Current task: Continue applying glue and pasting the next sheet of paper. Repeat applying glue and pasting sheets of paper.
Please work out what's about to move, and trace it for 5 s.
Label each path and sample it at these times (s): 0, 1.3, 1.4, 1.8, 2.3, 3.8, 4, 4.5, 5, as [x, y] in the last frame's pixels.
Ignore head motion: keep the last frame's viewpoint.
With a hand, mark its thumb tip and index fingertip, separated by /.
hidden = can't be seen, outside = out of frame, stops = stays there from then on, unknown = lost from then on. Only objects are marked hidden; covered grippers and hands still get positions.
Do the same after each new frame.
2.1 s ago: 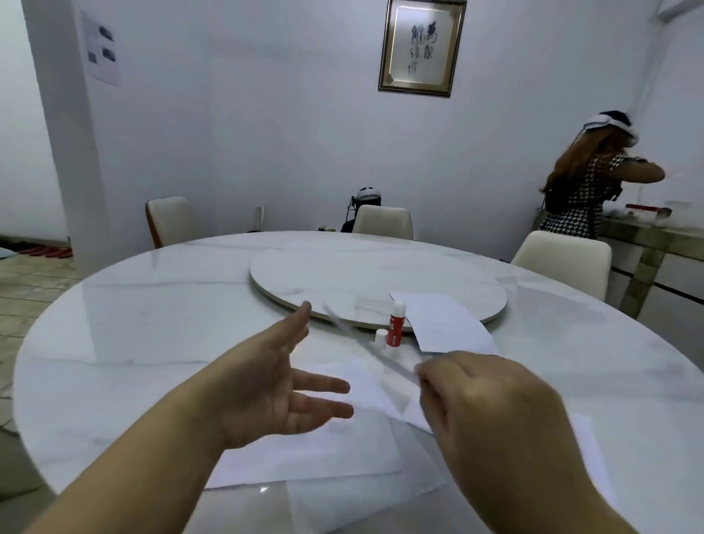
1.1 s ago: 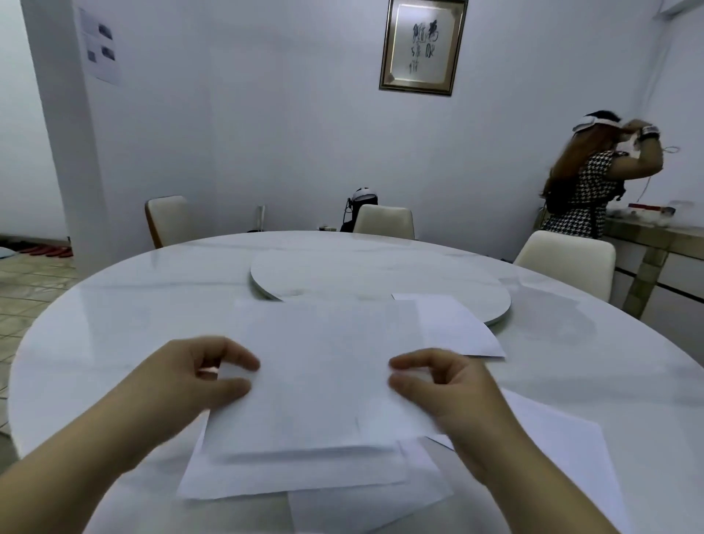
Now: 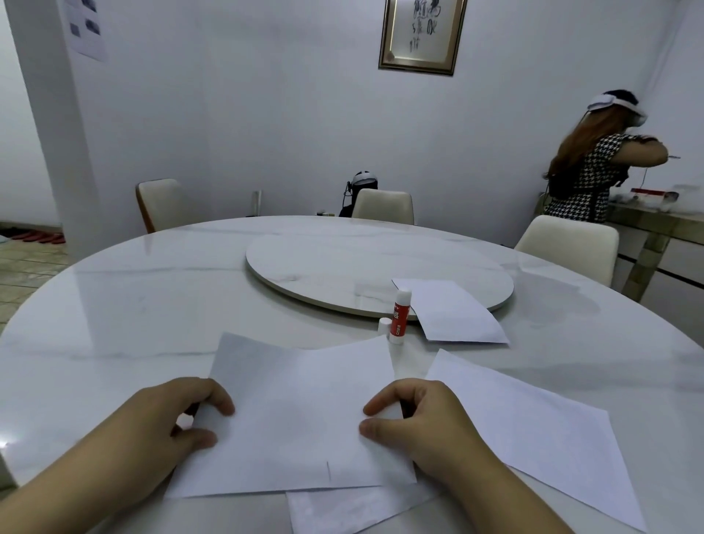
white paper sheet with a small mark: [303, 416] [298, 421] [298, 421] [296, 421] [314, 395] [440, 296] [441, 297] [438, 299] [445, 305]
left hand: [211, 437]/[238, 407] [275, 402]/[251, 353] [274, 401]/[241, 351] [231, 363]/[206, 338] [235, 372]/[231, 350] [241, 363]/[250, 353] stops
right hand: [356, 429]/[360, 412] [337, 388]/[359, 350] [336, 388]/[359, 347] [345, 395]/[347, 330] [374, 356]/[372, 328] [470, 320]/[494, 294] [477, 323]/[498, 305] [474, 321]/[492, 300] [390, 309]/[402, 310]

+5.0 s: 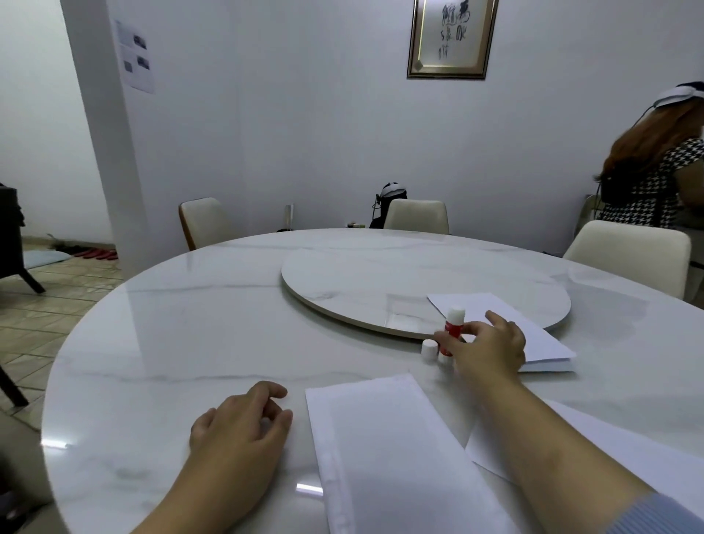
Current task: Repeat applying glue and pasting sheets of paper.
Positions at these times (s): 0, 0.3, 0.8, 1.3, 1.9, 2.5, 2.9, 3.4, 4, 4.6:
white paper sheet: [396, 457] [396, 457] [405, 483] [398, 482] [392, 474] [342, 453] [343, 451] [351, 455] [391, 489] [341, 470]
red and white glue stick: [451, 335] [468, 324] [451, 368] [462, 384] outside [449, 382] [460, 438] [505, 368] [451, 417] [540, 372]
left hand: [282, 395]/[289, 382] [328, 407]/[319, 359] [418, 439]/[400, 384] [405, 429]/[398, 382] [417, 442]/[412, 392] [413, 432]/[402, 383] [407, 438]/[398, 387] [386, 434]/[372, 383] [410, 452]/[401, 392] [396, 427]/[414, 388]
right hand: [435, 331]/[448, 332] [448, 323]/[445, 309] [433, 361]/[433, 353] [444, 378]/[443, 373] [548, 517]/[538, 479] [437, 370]/[432, 375] [456, 426]/[455, 433] [498, 361]/[493, 354] [443, 406]/[439, 417] [538, 355]/[524, 358]

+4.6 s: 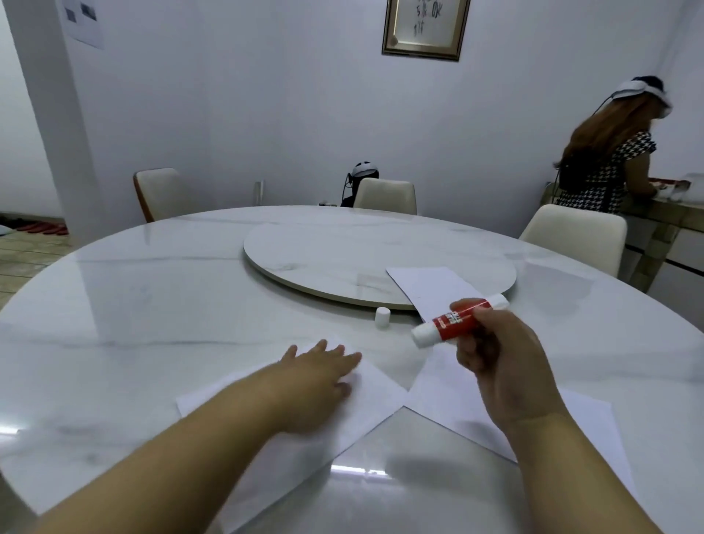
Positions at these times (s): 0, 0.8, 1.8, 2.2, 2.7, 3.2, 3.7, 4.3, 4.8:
white paper sheet: [292, 424] [296, 425] [330, 430] [330, 430] [330, 430] [330, 430] [330, 430] hidden hidden
white paper sheet: [539, 418] [539, 418] [539, 418] [511, 417] [621, 391] hidden [353, 397] [345, 422] [344, 420]
red and white glue stick: [460, 320] [419, 424] [371, 299] stops
left hand: [343, 382]/[363, 348] [368, 426]/[366, 364] [382, 442]/[385, 373] [383, 439]/[389, 372] [400, 388]/[398, 342] [301, 298]/[272, 215] [279, 380]/[286, 376] [266, 435]/[276, 409] [265, 437]/[275, 408]
right hand: [468, 313]/[454, 314] [420, 409]/[404, 415] [360, 312]/[376, 292] [571, 480]/[541, 381] [631, 415]/[634, 396] [480, 381]/[484, 316] [425, 417]/[416, 395] [420, 430]/[416, 422] [417, 422]/[414, 418]

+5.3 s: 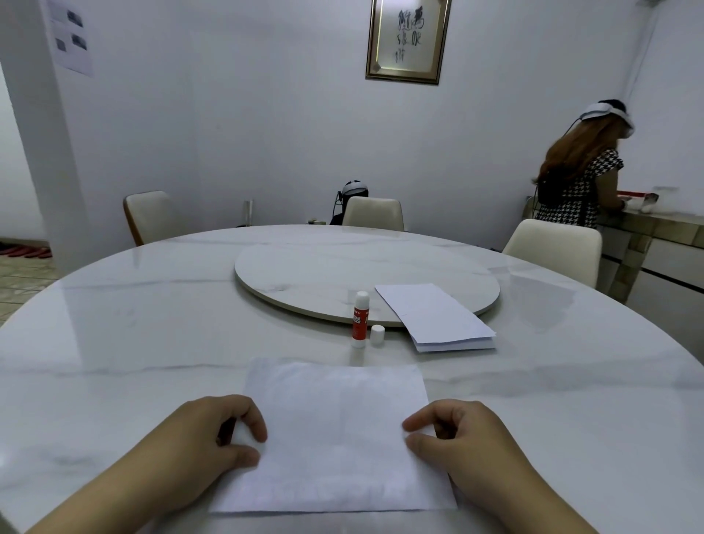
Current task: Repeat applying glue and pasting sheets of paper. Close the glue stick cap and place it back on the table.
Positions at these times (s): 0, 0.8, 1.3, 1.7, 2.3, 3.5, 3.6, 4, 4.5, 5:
white paper sheet with a small mark: [433, 314] [433, 314] [433, 314] [430, 310] [435, 310] [343, 420] [346, 424] [341, 431] [344, 426] [334, 419]
white paper sheet: [334, 436] [334, 443] [354, 427] [354, 427] [354, 427] [354, 427] [354, 427] hidden hidden hidden
left hand: [261, 458]/[270, 430] [317, 407]/[314, 359] [315, 413]/[312, 361] [329, 408]/[325, 359] [296, 389]/[298, 359] [260, 396]/[262, 362] [261, 397]/[266, 365] [254, 393]/[253, 360] [243, 385]/[247, 386] [222, 370]/[236, 338]
right hand: [404, 433]/[402, 433] [354, 405]/[365, 361] [423, 382]/[449, 353] [441, 326]/[481, 324] [490, 316]/[477, 311] [416, 418]/[419, 409] [417, 426]/[422, 415] [411, 424]/[420, 412] [422, 413]/[419, 399] [345, 309]/[376, 299]

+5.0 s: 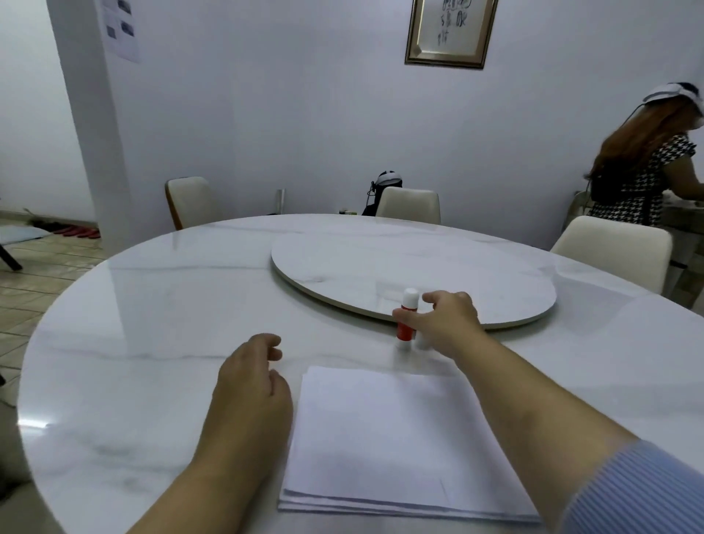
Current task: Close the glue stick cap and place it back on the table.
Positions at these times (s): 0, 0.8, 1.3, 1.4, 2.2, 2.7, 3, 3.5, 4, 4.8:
red and white glue stick: [407, 318] [409, 337] [389, 320] [383, 321] [389, 329] [386, 331] stops
left hand: [263, 366]/[278, 333] [416, 329]/[430, 325] [387, 311]/[391, 300] [380, 312]/[386, 301] [390, 321]/[394, 311] [386, 322]/[389, 311] [385, 322]/[389, 310] [384, 321]/[387, 312] [382, 325]/[390, 319] [381, 324]/[390, 319]
right hand: [392, 307]/[424, 297] [424, 345]/[399, 357] [406, 350]/[403, 340] [414, 338]/[392, 357] [407, 360]/[396, 350] [409, 355]/[389, 364] [408, 353]/[385, 366] [413, 338]/[380, 371] [404, 369]/[401, 360] [416, 339]/[393, 362]

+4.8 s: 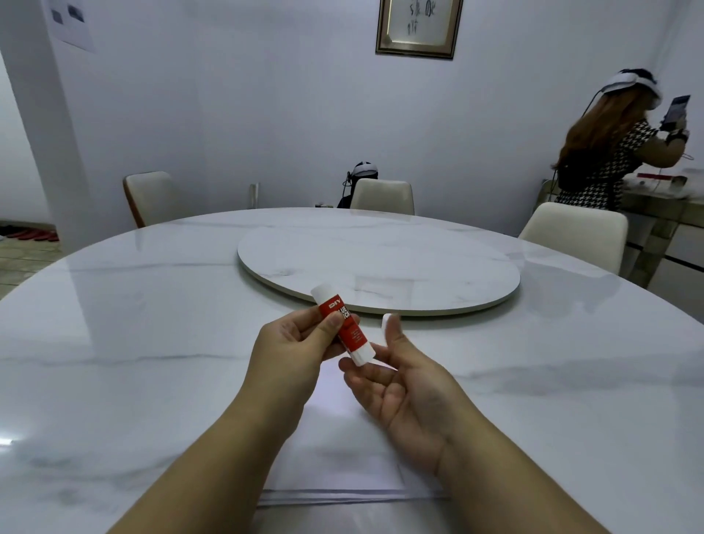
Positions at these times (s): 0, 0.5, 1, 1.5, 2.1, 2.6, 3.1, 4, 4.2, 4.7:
red and white glue stick: [343, 325] [333, 331] [351, 337] [354, 341] [356, 339] [362, 348] [358, 345] [358, 343] [349, 339] [350, 312]
small white glue stick cap: [386, 323] [386, 323] [395, 282] [362, 301] [368, 299] [375, 307] [366, 305] [368, 301] [355, 299] [354, 277]
left hand: [338, 313]/[347, 308] [326, 315]/[347, 311] [352, 321]/[371, 318] [353, 319]/[380, 330] [354, 320]/[385, 332] [364, 325]/[390, 337] [358, 325]/[388, 332] [357, 324]/[386, 326] [346, 318]/[377, 325] [352, 301]/[358, 290]
right hand: [371, 326]/[351, 351] [398, 327]/[387, 292] [395, 277]/[394, 266] [368, 289]/[357, 287] [383, 282]/[364, 280] [380, 287]/[372, 283] [371, 292]/[371, 274] [372, 285]/[365, 298] [362, 278]/[365, 304] [453, 266]/[443, 249]

